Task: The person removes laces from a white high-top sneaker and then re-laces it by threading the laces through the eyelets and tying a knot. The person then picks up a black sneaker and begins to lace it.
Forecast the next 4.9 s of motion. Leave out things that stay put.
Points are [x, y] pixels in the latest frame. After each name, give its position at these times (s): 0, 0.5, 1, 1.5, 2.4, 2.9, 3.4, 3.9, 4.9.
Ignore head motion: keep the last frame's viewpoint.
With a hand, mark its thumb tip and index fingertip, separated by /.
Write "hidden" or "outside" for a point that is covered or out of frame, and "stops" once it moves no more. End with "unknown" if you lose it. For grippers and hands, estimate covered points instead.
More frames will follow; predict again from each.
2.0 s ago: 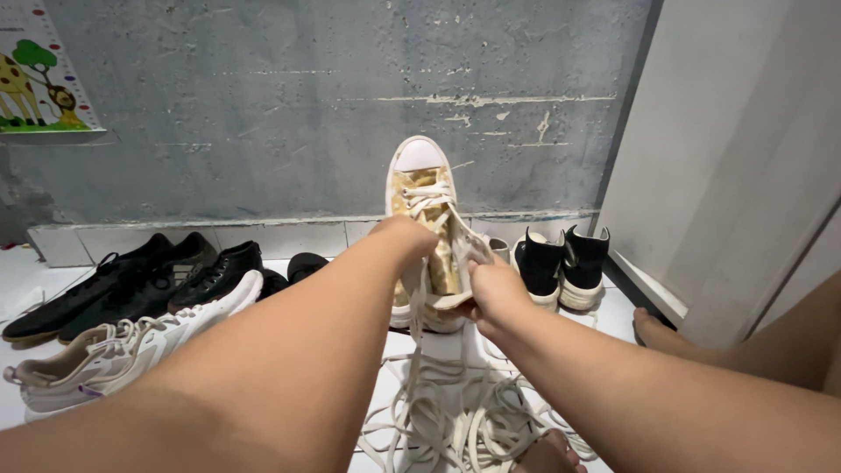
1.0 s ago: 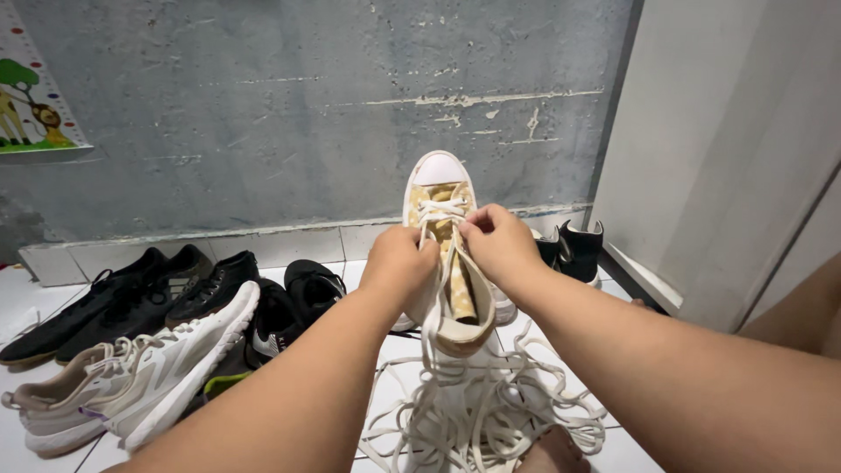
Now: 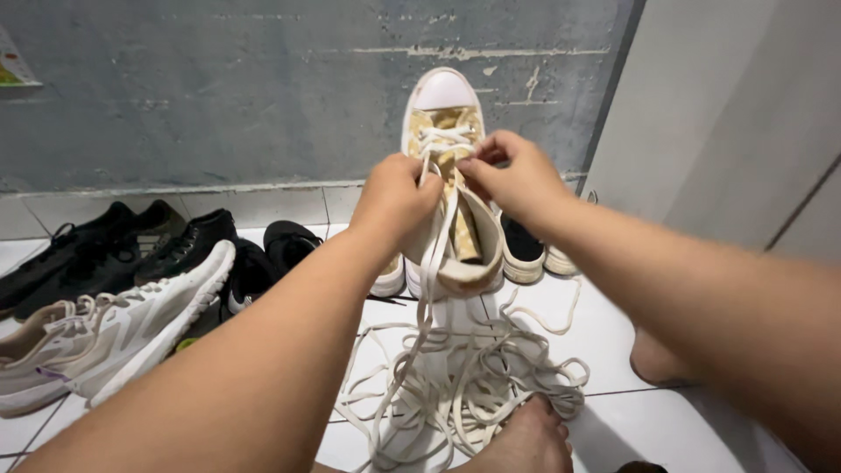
yellow patterned high-top sneaker: [449, 184] [439, 151] [439, 140] [438, 146] [454, 161] [456, 178] [451, 178] [449, 171] [464, 171]
white shoelace: [444, 151] [435, 121] [434, 109] [436, 115] [452, 141] [455, 154] [450, 152] [451, 151] [446, 132]
left hand: [437, 178]/[426, 180] [432, 146]/[420, 152] [427, 133]/[413, 140] [426, 141]/[412, 150] [439, 161]/[433, 164] [443, 178]/[435, 179] [440, 175]/[427, 180] [435, 171]/[425, 175] [447, 163]/[442, 164]
right hand: [462, 164]/[471, 164] [461, 116]/[470, 117] [458, 103]/[462, 126] [468, 107]/[478, 125] [480, 154]/[488, 172] [475, 174]/[482, 195] [470, 138]/[471, 165] [500, 215]/[509, 238] [460, 146]/[473, 124]

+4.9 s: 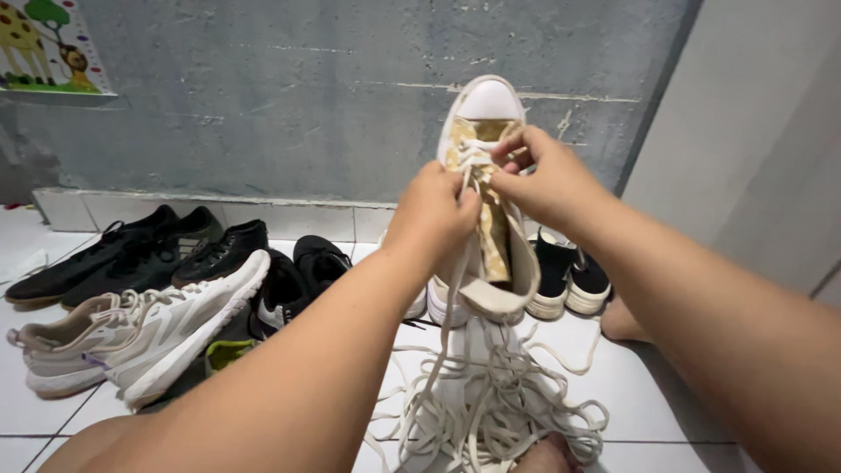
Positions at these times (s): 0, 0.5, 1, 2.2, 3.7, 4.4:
yellow patterned high-top sneaker: [489, 200] [483, 228] [457, 220] [458, 223] [457, 180] [465, 178]
white shoelace: [474, 163] [463, 184] [459, 149] [469, 169] [455, 150] [497, 142]
left hand: [473, 192]/[468, 192] [461, 219]/[462, 211] [442, 210]/[434, 212] [442, 206]/[434, 209] [444, 169]/[433, 171] [440, 166]/[433, 172]
right hand: [487, 177]/[500, 157] [458, 185]/[476, 204] [496, 65]/[502, 109] [492, 121]/[504, 115] [462, 172]/[483, 159] [539, 121]/[547, 152]

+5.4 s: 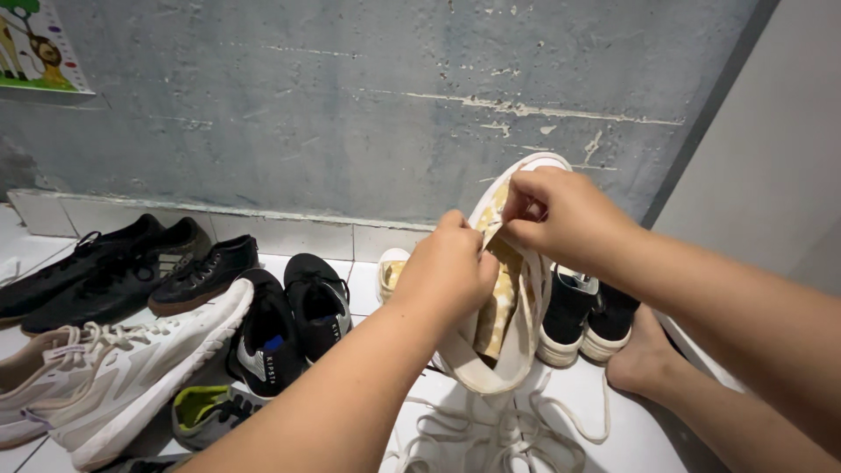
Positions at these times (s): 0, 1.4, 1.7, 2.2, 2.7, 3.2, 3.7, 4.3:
yellow patterned high-top sneaker: [503, 276] [463, 351] [468, 358] [467, 349] [470, 352] [463, 344] [468, 349] [472, 353]
white shoelace: [526, 236] [473, 306] [489, 253] [493, 241] [522, 237] [486, 218] [480, 306] [483, 288]
left hand: [484, 256]/[475, 259] [442, 334]/[417, 327] [455, 305]/[444, 297] [508, 196]/[512, 198] [524, 196]/[522, 158] [457, 218]/[467, 228] [436, 290]/[455, 277] [471, 281]/[466, 286]
right hand: [508, 226]/[513, 212] [499, 301]/[497, 320] [520, 215]/[517, 225] [482, 311]/[476, 295] [480, 256]/[469, 273] [500, 223]/[508, 200] [509, 324]/[505, 308] [495, 294]/[494, 303]

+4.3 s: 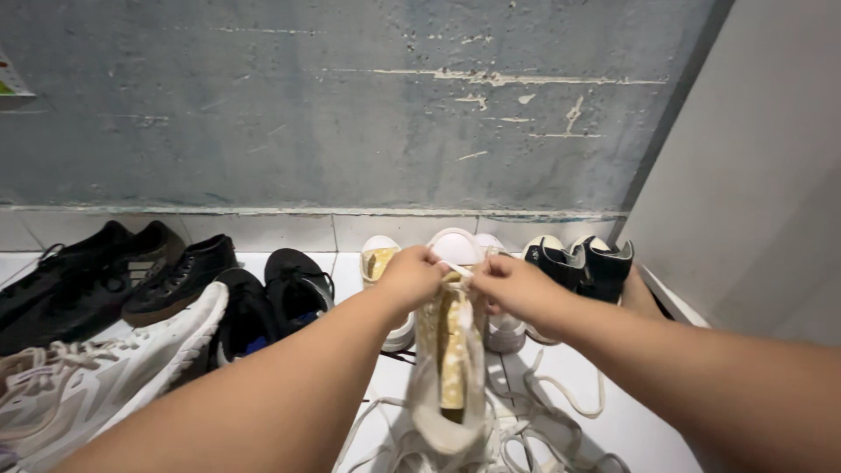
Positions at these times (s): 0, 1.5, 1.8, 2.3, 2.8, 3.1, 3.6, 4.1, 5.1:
yellow patterned high-top sneaker: [451, 342] [453, 341] [435, 345] [442, 343] [430, 342] [450, 340] [448, 348] stops
white shoelace: [459, 273] [488, 222] [481, 207] [406, 289] [440, 289] [402, 298] [461, 291] [455, 255] [473, 213]
left hand: [446, 267]/[442, 272] [487, 189]/[500, 188] [453, 259]/[475, 266] [278, 220]/[244, 207] [424, 279]/[416, 279] [361, 258]/[364, 258] [449, 312]/[446, 302] [457, 237]/[455, 251] [467, 281]/[464, 266]
right hand: [470, 279]/[470, 289] [504, 242]/[485, 248] [500, 176]/[479, 191] [459, 294]/[476, 315] [470, 283]/[473, 295] [492, 283]/[495, 290] [460, 307]/[464, 284] [467, 296]/[466, 281] [462, 189]/[449, 209]

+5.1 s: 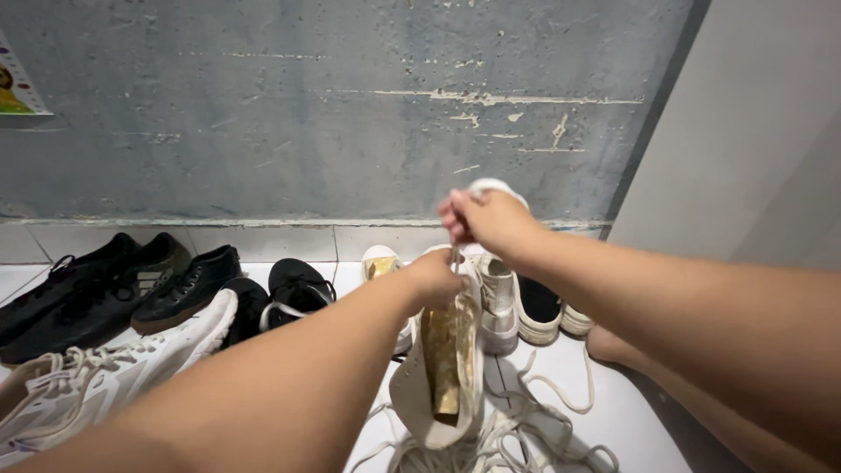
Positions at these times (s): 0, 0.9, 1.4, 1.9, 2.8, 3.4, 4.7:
yellow patterned high-top sneaker: [442, 348] [444, 349] [437, 345] [435, 350] [436, 344] [456, 338] [333, 301]
white shoelace: [467, 217] [466, 191] [491, 181] [460, 202] [485, 378] stops
black sneaker with blue insole: [301, 292] [301, 292] [301, 292] [301, 292] [301, 292] [301, 292] [219, 271]
left hand: [462, 282]/[459, 268] [460, 255]/[468, 256] [487, 137]/[492, 153] [466, 319]/[433, 264] [428, 319]/[394, 301] [379, 335]/[376, 310] [298, 337]/[301, 313]
right hand: [455, 194]/[444, 213] [463, 151]/[449, 169] [448, 232]/[442, 248] [457, 192]/[456, 210] [529, 313]/[545, 317] [500, 371]/[487, 360] [350, 287]/[345, 283]

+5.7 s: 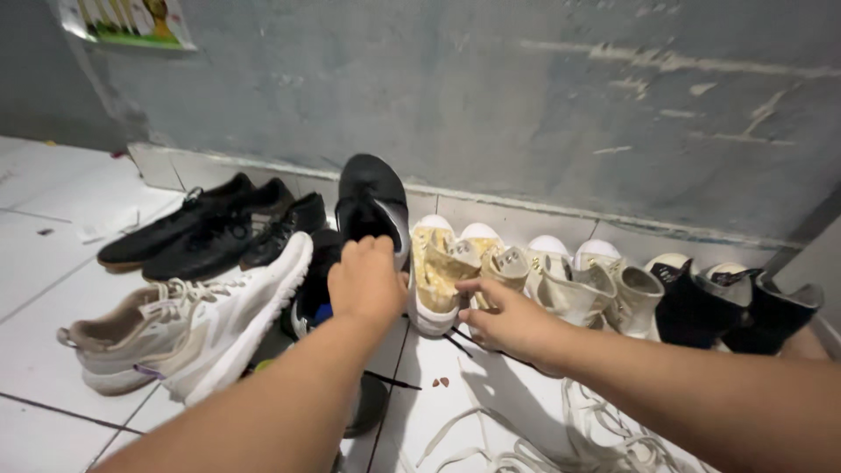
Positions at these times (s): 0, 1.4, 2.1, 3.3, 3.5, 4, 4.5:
black sneaker with blue insole: [372, 221] [677, 407] [664, 408] [682, 427] [678, 423] [675, 417] [653, 407]
left hand: [404, 281]/[388, 260] [598, 394]/[571, 319] [571, 398]/[556, 343] [631, 303]/[613, 315] [644, 298]/[614, 306] [604, 338]/[586, 318] [591, 261]/[572, 265]
right hand: [459, 317]/[452, 292] [586, 434]/[598, 389] [600, 369]/[615, 349] [614, 372]/[614, 338] [614, 367]/[611, 351] [610, 339]/[614, 342] [605, 326]/[620, 349]

